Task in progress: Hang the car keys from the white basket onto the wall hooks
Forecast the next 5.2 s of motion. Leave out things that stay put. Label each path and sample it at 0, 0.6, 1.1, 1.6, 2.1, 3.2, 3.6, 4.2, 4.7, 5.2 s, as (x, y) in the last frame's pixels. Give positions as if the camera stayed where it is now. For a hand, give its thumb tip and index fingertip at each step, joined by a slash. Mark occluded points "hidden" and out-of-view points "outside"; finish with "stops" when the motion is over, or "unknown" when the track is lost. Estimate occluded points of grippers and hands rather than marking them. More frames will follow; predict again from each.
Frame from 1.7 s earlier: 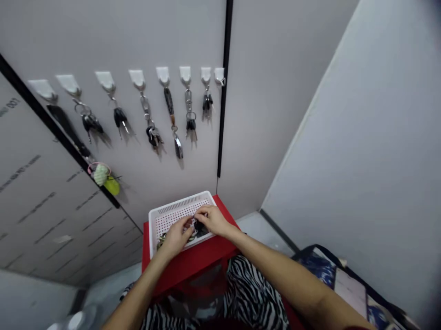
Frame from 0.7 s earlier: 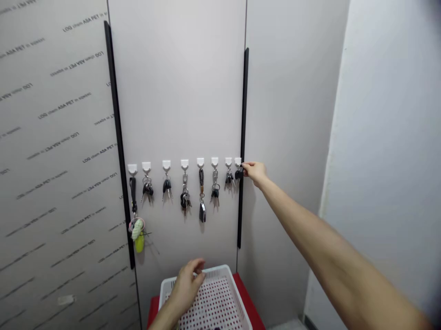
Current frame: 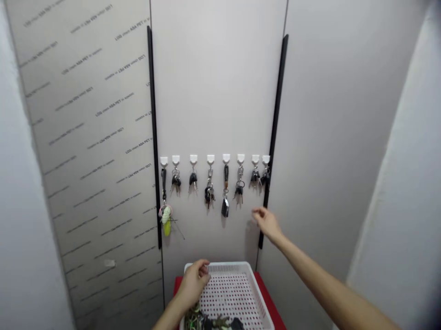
black lanyard keychain with green charm and yellow tag: (165, 209) (165, 209) (165, 209) (167, 213) (175, 223) (207, 262) (229, 285) (205, 295) stops
black keys on a ring with small clasp: (176, 180) (176, 180) (176, 180) (176, 180) (187, 193) (228, 240) hidden hidden hidden hidden
small bunch of black-headed car keys: (193, 179) (193, 179) (193, 179) (190, 176) (184, 176) (230, 285) stops
thick key bunch on a metal clip: (209, 191) (209, 191) (209, 191) (209, 191) (209, 191) (209, 191) (209, 191) (209, 191) (212, 189) (212, 164)
car key fob with leather strap: (225, 196) (225, 196) (225, 196) (225, 196) (225, 196) (225, 196) (225, 197) (229, 226) (226, 287) hidden
left hand: (207, 274)/(209, 263) (204, 188)/(185, 160) (177, 189)/(167, 178) (170, 180)/(171, 184) unknown
right hand: (254, 216)/(250, 215) (218, 190)/(232, 163) (202, 195)/(202, 186) (192, 174)/(192, 174) (190, 173)/(188, 173) (234, 256)/(232, 262) (223, 183)/(224, 181) (223, 210)/(223, 216) (231, 270)/(229, 274) (239, 176)/(239, 178)

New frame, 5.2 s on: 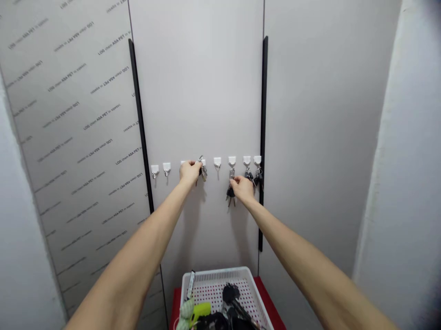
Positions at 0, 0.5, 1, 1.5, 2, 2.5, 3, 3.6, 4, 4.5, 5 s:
thick key bunch on a metal clip: (202, 170) (214, 242) (227, 305) hidden hidden hidden hidden hidden hidden hidden hidden
round-headed keys on a metal clip and ring: (231, 191) (231, 255) (237, 293) (237, 293) (237, 293) (237, 293) (237, 293) (237, 293) hidden hidden hidden
small bunch of slim black keys: (249, 177) (249, 177) (249, 177) (249, 178) (251, 162) (249, 178) (247, 189) (244, 205) (219, 289) hidden hidden
short bunch of black keys: (258, 178) (258, 178) (258, 178) (259, 178) (259, 164) (256, 177) (256, 167) (247, 199) (224, 286) hidden hidden
left hand: (201, 164)/(200, 166) (217, 241)/(218, 239) (222, 298)/(225, 292) (251, 184)/(246, 183) (249, 163)/(247, 166) (245, 180)/(243, 173) unknown
right hand: (231, 179)/(231, 181) (230, 239)/(227, 245) (241, 258)/(235, 258) (260, 182)/(261, 180) (265, 163)/(262, 164) (258, 181)/(254, 181) (259, 165)/(255, 164) (250, 199)/(247, 199) (225, 285)/(222, 286) (217, 227)/(219, 249) (208, 211)/(208, 236)

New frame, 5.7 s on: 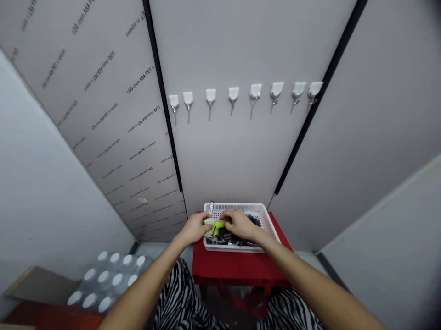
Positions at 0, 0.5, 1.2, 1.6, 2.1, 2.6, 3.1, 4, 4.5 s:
black lanyard keychain with green charm and yellow tag: (214, 225) (216, 226) (212, 192) (199, 170) (175, 153) (176, 160) stops
left hand: (210, 227)/(213, 223) (212, 224)/(215, 218) (218, 168)/(221, 177) (207, 146)/(205, 149) (168, 120)/(174, 129) (177, 140)/(179, 143) (189, 183)/(190, 177) (226, 231)/(225, 231) (225, 230)/(223, 233)
right hand: (227, 226)/(220, 222) (232, 225)/(228, 225) (218, 166)/(210, 163) (195, 133)/(199, 136) (162, 109)/(171, 116) (178, 134)/(182, 136) (230, 215)/(227, 214) (248, 222)/(245, 214) (249, 221)/(245, 217)

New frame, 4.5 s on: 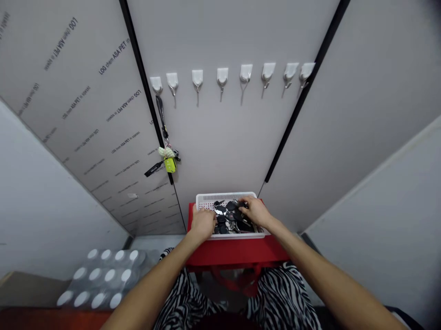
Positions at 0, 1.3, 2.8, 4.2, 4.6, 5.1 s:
car key fob with leather strap: hidden (245, 218) (196, 186) (179, 132) stops
left hand: (216, 220)/(214, 222) (216, 220)/(216, 220) (204, 156)/(200, 159) (181, 143)/(183, 135) (213, 212)/(219, 207) (220, 221)/(222, 216)
right hand: (240, 209)/(237, 205) (246, 227)/(244, 215) (199, 168)/(197, 164) (196, 158)/(194, 157) (234, 210)/(230, 206) (232, 217)/(230, 214)

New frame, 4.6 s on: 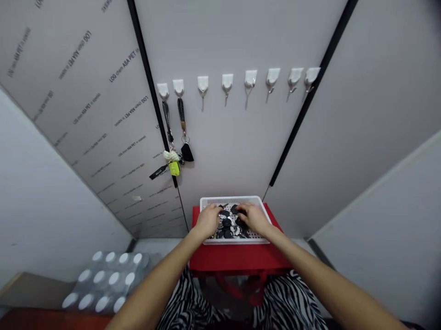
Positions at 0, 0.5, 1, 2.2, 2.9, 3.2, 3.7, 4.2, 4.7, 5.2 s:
round-headed keys on a metal clip and ring: hidden hidden (231, 219) (220, 198) (204, 133) (205, 129) (204, 132) stops
left hand: (217, 217)/(224, 211) (225, 225)/(227, 221) (226, 222)/(227, 224) (214, 193)/(214, 192) (202, 114)/(204, 121) (201, 108)/(203, 115) (202, 151)/(204, 150) (223, 221)/(228, 216) (223, 216)/(224, 212) (226, 211)/(231, 209)
right hand: (239, 214)/(234, 211) (237, 222)/(235, 219) (240, 228)/(234, 225) (231, 193)/(231, 194) (206, 98)/(206, 99) (202, 92)/(202, 94) (230, 162)/(226, 160) (249, 223)/(243, 218) (245, 221)/(241, 219) (230, 213)/(226, 206)

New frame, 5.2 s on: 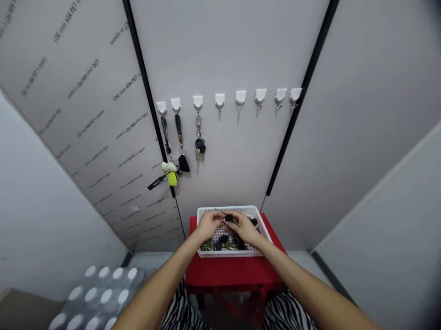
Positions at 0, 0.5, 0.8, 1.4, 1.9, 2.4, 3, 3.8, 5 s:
black keys on a ring with small clasp: hidden hidden hidden hidden hidden hidden (229, 230) (237, 182) (237, 127)
small bunch of slim black keys: (228, 218) (220, 211) (218, 192) (218, 119) (219, 124) stops
left hand: (221, 221)/(226, 219) (220, 204)/(224, 205) (217, 182)/(217, 182) (215, 124)/(216, 113) (210, 172)/(211, 161) (225, 243)/(227, 235) (223, 230)/(225, 228) (240, 174)/(242, 170) (236, 142)/(235, 134)
right hand: (225, 223)/(221, 216) (224, 208)/(221, 208) (220, 184)/(219, 188) (221, 109)/(220, 113) (230, 159)/(227, 157) (240, 243)/(235, 236) (237, 233)/(235, 234) (238, 166)/(240, 168) unknown

